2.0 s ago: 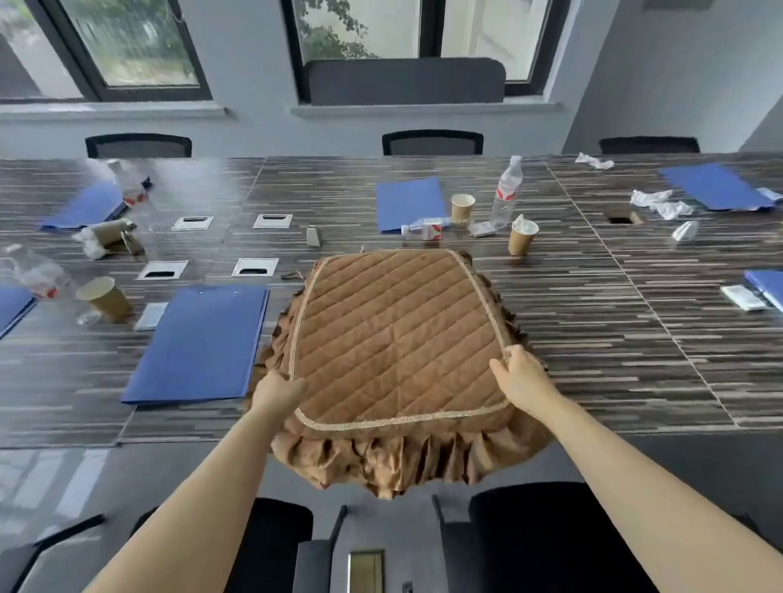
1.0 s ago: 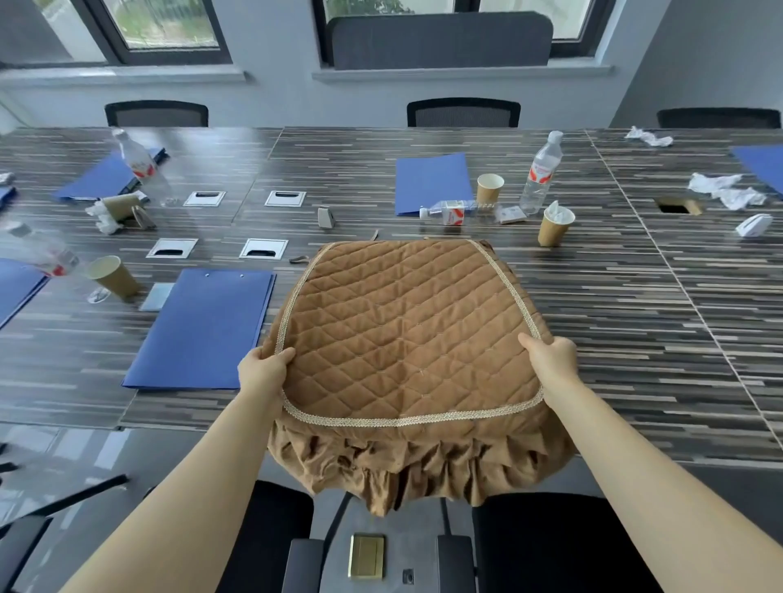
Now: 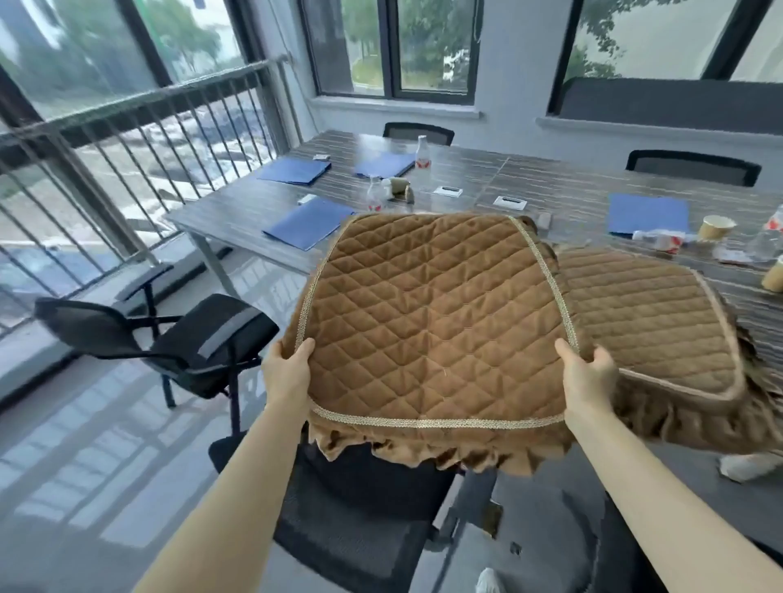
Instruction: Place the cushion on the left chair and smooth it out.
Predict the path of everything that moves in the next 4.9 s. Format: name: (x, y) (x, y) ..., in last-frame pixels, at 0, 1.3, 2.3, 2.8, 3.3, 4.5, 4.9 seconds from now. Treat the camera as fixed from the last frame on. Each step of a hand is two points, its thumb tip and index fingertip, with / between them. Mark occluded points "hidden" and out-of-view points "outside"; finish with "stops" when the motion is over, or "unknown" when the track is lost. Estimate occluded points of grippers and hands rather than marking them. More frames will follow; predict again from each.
brown quilted ruffled cushion: (431, 320) outside outside outside (1, 208) (131, 266) (176, 297)
left hand: (310, 336)/(303, 333) outside outside outside outside (113, 233)/(123, 237) (160, 283)/(157, 281)
right hand: (558, 333)/(582, 340) outside outside outside (108, 203)/(131, 211) (195, 268)/(200, 271) (216, 291)/(228, 293)

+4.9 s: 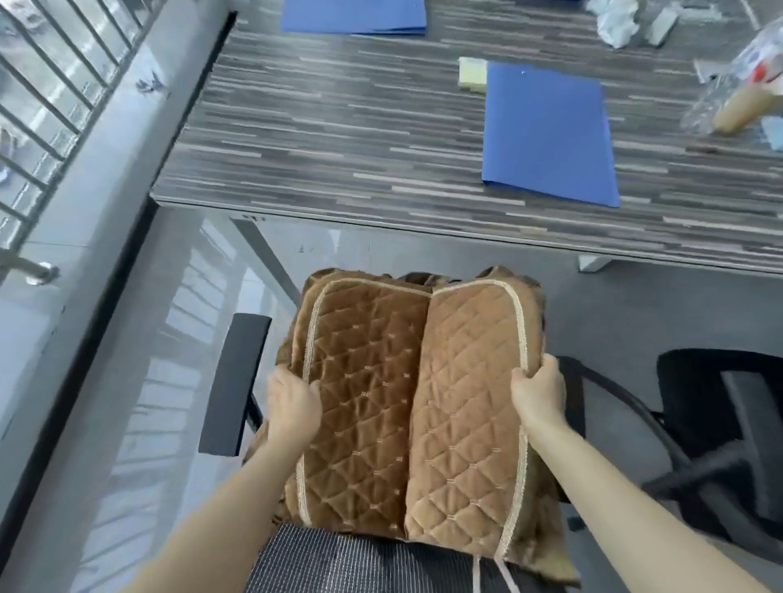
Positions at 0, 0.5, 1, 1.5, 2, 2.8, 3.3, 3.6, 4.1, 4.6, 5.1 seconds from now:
brown quilted ruffled cushion: (414, 410) (395, 418) (395, 411) (397, 382) (396, 393) (405, 397) (457, 344) stops
left hand: (313, 384)/(284, 377) (286, 394)/(284, 380) (315, 402)/(290, 393) (312, 366)/(295, 358) (316, 379)/(300, 356) (344, 359)/(341, 324) (402, 387)/(402, 357) (401, 388)/(401, 358) (392, 380)/(384, 355) (606, 454)/(597, 436) outside
right hand: (521, 370)/(530, 358) (497, 390)/(513, 372) (467, 410)/(489, 416) (481, 386)/(497, 375) (462, 387)/(494, 374) (443, 375)/(463, 345) (403, 383)/(414, 351) (403, 383)/(415, 353) (450, 385)/(476, 354) (717, 516)/(713, 464) outside

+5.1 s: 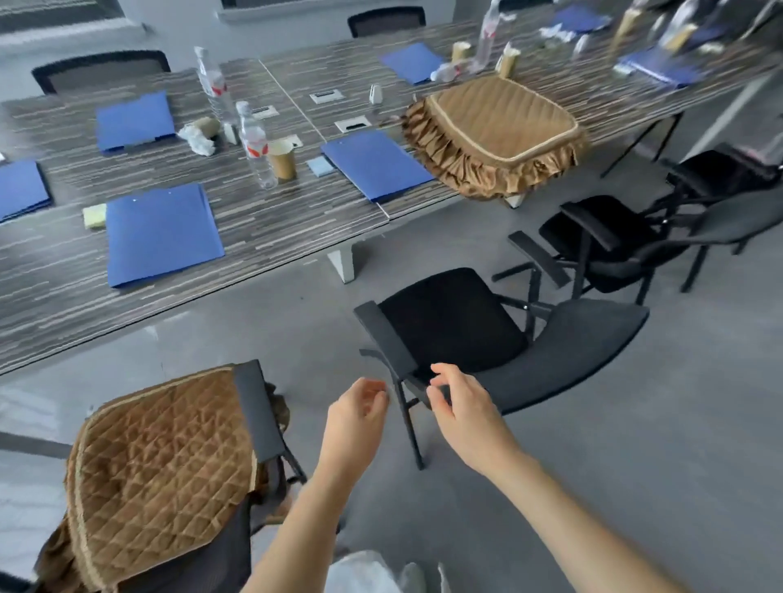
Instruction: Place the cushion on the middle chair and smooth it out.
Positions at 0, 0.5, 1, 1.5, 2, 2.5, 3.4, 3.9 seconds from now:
brown quilted ruffled cushion: (499, 122) (499, 122) (499, 122) (499, 122) (499, 122) (499, 122) (499, 115) (518, 122)
left hand: (380, 390)/(388, 386) (529, 333)/(537, 331) (651, 286)/(656, 286) (661, 241)/(658, 238) (575, 188)/(559, 192) (519, 147)/(517, 152) (499, 104)/(490, 114) (511, 123)/(503, 126)
right hand: (433, 386)/(432, 363) (634, 363)/(628, 353) (757, 315)/(744, 307) (739, 204)/(723, 199) (667, 133)/(656, 136) (593, 118)/(585, 123) (563, 105)/(571, 118) (584, 104)/(588, 101)

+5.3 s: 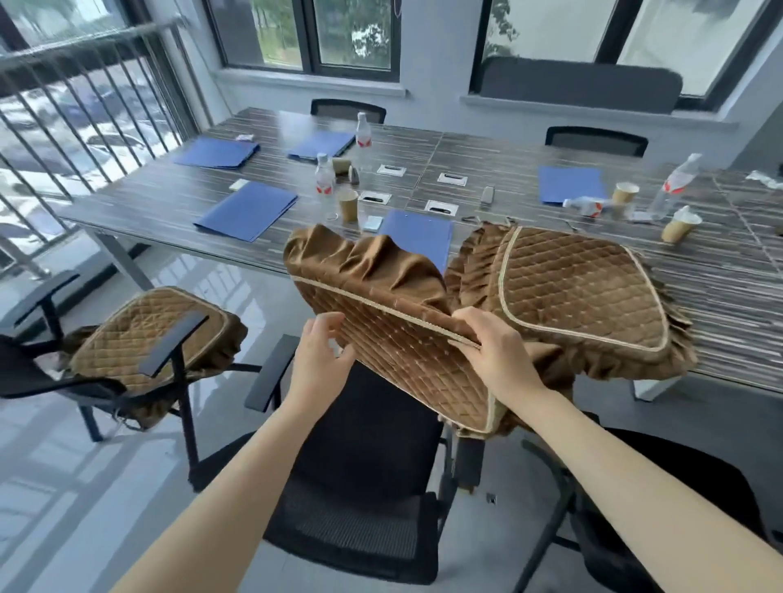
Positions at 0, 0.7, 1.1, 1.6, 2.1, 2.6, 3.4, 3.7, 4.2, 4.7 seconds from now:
brown quilted ruffled cushion: (410, 342) (340, 366) (303, 325) (333, 318) (354, 399) (360, 389) (374, 412) (375, 412) (379, 403) (379, 403)
left hand: (350, 344)/(344, 317) (334, 324)/(316, 332) (267, 275)/(279, 297) (217, 251)/(250, 262) (277, 350)/(272, 351) (314, 365)/(308, 346) (315, 390)/(303, 374) (327, 401)/(325, 379) (361, 405)/(361, 386) (363, 404)/(361, 385)
right hand: (455, 344)/(454, 319) (400, 288)/(398, 256) (428, 355)/(454, 368) (468, 332)/(440, 343) (439, 378)/(459, 384) (422, 380)/(439, 377) (427, 439)/(454, 445) (420, 429)/(436, 419) (396, 413)/(414, 395) (391, 420)/(411, 406)

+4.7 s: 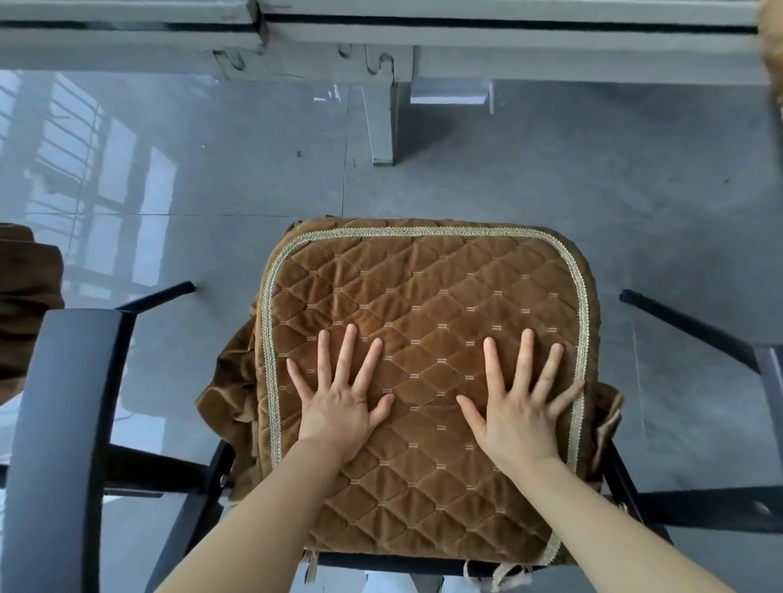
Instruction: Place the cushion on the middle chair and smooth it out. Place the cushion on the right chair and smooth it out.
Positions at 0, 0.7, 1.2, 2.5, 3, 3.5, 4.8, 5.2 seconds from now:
left hand: (392, 390)/(370, 336) (379, 374)/(385, 317) outside/(512, 472) unknown
right hand: (463, 397)/(494, 346) (447, 368)/(466, 314) outside unknown

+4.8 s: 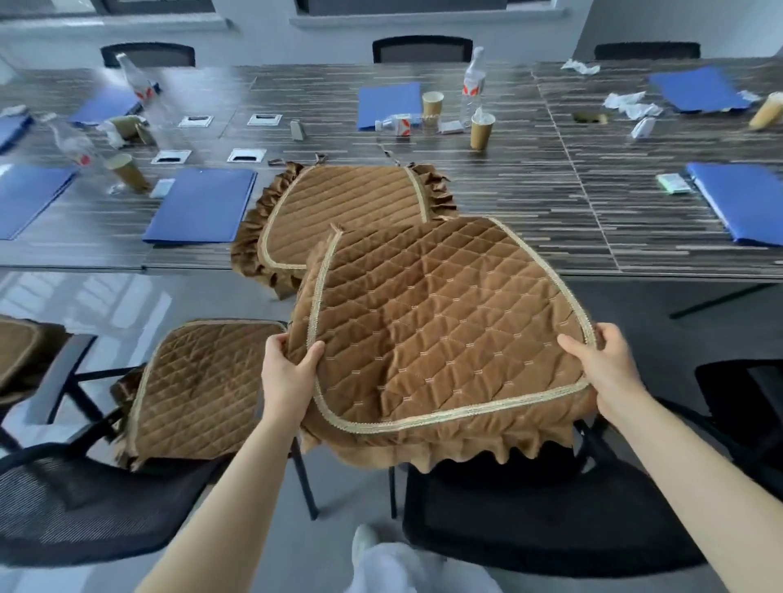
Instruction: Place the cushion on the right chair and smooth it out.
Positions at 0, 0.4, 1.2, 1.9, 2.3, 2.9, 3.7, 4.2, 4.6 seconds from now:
brown quilted ruffled cushion: (440, 328) (447, 342) (601, 314) (525, 326) (545, 258) (509, 384) (505, 353) (498, 370) (490, 374)
left hand: (322, 339)/(299, 335) (316, 369)/(291, 366) (551, 295)/(507, 210) (534, 274)/(513, 275) (534, 241)/(500, 235) (407, 307)/(400, 305) (434, 343)/(409, 335) (436, 367)/(415, 353) (424, 371)/(407, 351)
right hand: (558, 333)/(577, 325) (577, 344)/(592, 335) (658, 296)/(659, 273) (692, 241)/(676, 221) (669, 292)/(667, 300) (637, 351)/(644, 325) (596, 349)/(613, 339) (583, 369)/(587, 360) (566, 375)/(584, 357)

